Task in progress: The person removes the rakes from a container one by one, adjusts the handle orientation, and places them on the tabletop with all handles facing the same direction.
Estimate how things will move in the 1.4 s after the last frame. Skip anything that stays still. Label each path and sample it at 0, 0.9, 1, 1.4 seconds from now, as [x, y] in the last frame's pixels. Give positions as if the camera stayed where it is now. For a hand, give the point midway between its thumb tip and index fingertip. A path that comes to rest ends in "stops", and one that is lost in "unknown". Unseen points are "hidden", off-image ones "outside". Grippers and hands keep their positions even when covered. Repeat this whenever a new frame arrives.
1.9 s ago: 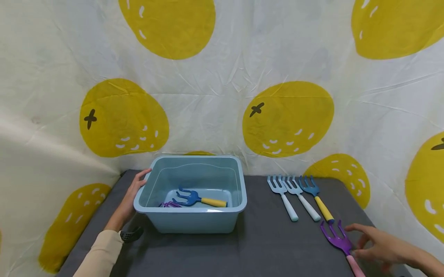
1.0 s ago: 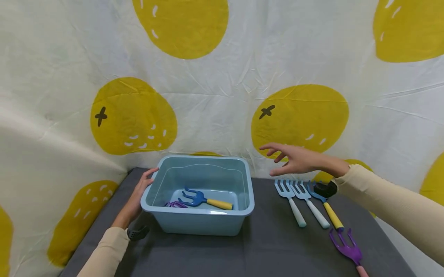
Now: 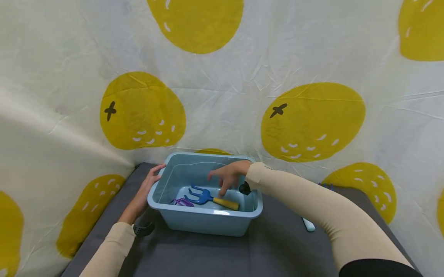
right hand: [217, 190] [222, 203] [222, 203] [221, 199]

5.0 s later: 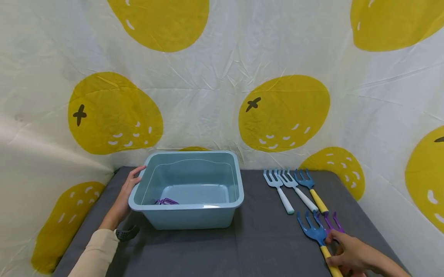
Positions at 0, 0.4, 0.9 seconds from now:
right hand: [331, 253] [306, 200] [240, 168]

